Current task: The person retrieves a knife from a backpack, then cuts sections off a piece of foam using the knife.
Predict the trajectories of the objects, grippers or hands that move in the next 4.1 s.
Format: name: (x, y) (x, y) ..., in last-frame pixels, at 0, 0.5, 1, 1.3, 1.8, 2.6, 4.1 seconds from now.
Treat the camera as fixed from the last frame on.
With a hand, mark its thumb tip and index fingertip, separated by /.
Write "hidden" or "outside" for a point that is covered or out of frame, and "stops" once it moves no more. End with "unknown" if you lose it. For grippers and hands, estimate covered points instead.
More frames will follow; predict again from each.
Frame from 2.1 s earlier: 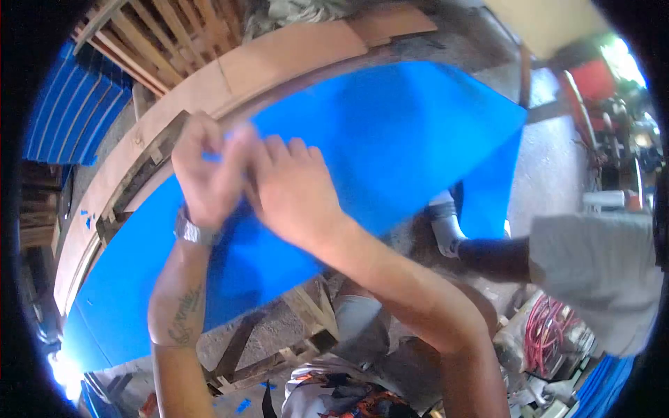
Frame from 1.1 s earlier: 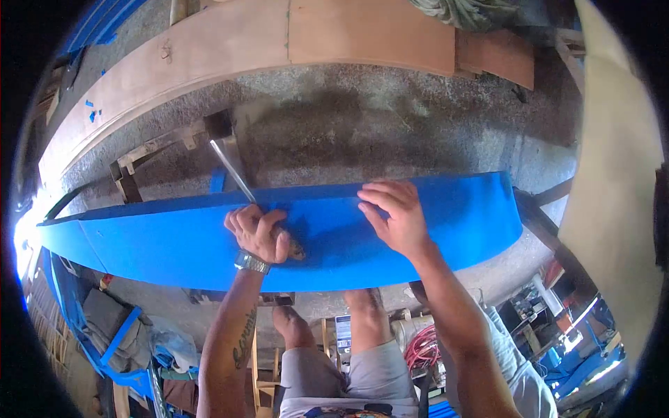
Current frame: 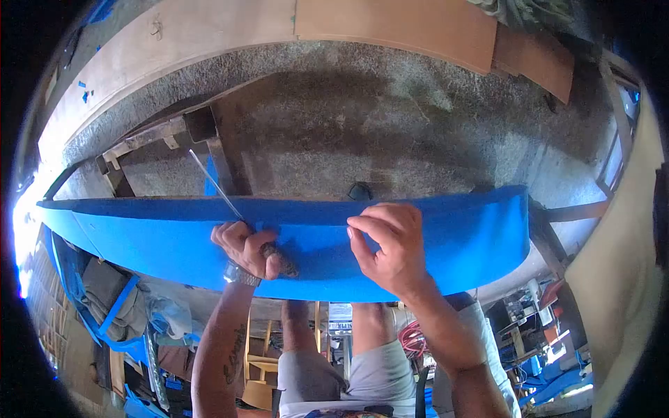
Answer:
long blue foam slab: (287, 249) (288, 249) (289, 250) (288, 250) (287, 243) (288, 211) (273, 191)
left hand: (280, 255)/(267, 232) (282, 256)/(270, 234) (283, 256)/(270, 235) (283, 255)/(270, 232) (281, 247)/(267, 223) (277, 271)/(262, 251) (280, 246)/(266, 219)
right hand: (353, 232)/(355, 223) (352, 232)/(354, 225) (394, 198)/(402, 196) (439, 215)/(426, 222) (358, 306)/(359, 303) (351, 309)/(351, 309) (392, 328)/(385, 321)

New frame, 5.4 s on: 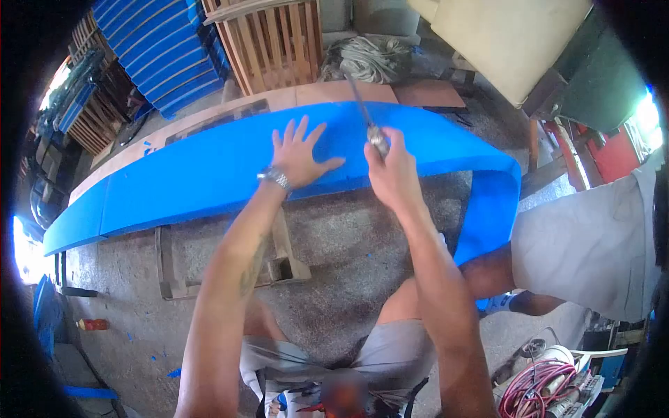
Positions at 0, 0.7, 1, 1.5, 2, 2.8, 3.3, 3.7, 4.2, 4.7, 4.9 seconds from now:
long-bladed knife: (369, 121) (351, 123) (345, 113) (349, 127) (353, 154) (371, 169) (386, 180) (352, 114) (349, 137) (359, 192) (375, 211)
right hand: (368, 145)/(384, 131) (355, 137)/(363, 131) (352, 125)/(356, 123) (362, 120)/(362, 119) (370, 153)/(367, 153) (369, 191)/(371, 191) (410, 193)/(409, 191) (364, 117)/(367, 116) (366, 136)/(367, 135) (375, 207)/(381, 207) (387, 233)/(394, 239)

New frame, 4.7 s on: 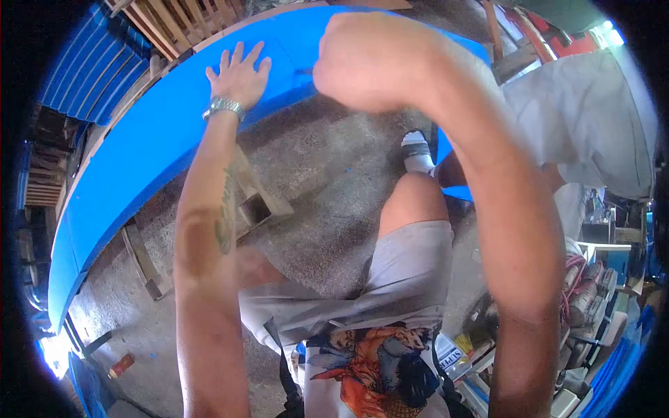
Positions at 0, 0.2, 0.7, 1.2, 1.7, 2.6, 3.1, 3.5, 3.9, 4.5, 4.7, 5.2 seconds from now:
long-bladed knife: (309, 72) (337, 85) (347, 21) (280, 6) (274, 27) (264, 25) (271, 35) (285, 62) (314, 103) (377, 43) (319, 21) (277, 34)
right hand: (335, 82)/(343, 84) (362, 107)/(373, 116) (369, 45)/(357, 46) (283, 35)/(290, 14) (282, 51)/(283, 33) (277, 41)/(274, 30) (277, 42)/(274, 31) (296, 80)/(291, 60) (330, 139)/(318, 108) (398, 89)/(397, 48) (325, 48)/(330, 22) (281, 47)/(284, 35)

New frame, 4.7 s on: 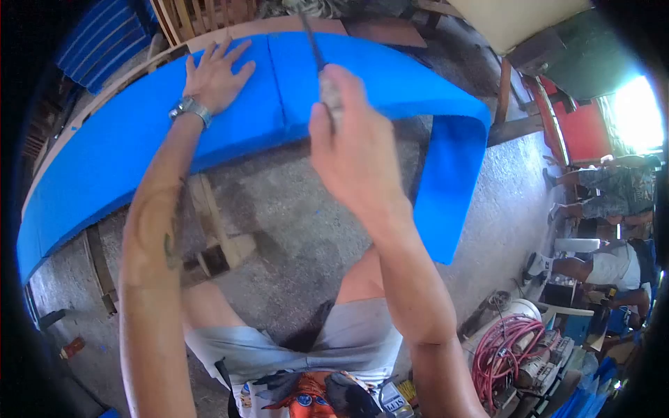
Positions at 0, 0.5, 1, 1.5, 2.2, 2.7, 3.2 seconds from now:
long-bladed knife: (322, 71) (271, 65) (270, 57) (299, 169) (373, 166) (369, 156) (360, 146)
long blue foam slab: (141, 136) (141, 136) (141, 136) (141, 136) (145, 125) (180, 101) (166, 122)
right hand: (320, 112)/(335, 74) (271, 85)/(279, 67) (273, 86)/(276, 79) (305, 201)/(310, 187) (357, 184)/(353, 182) (357, 175)/(353, 173) (347, 165)/(345, 165)

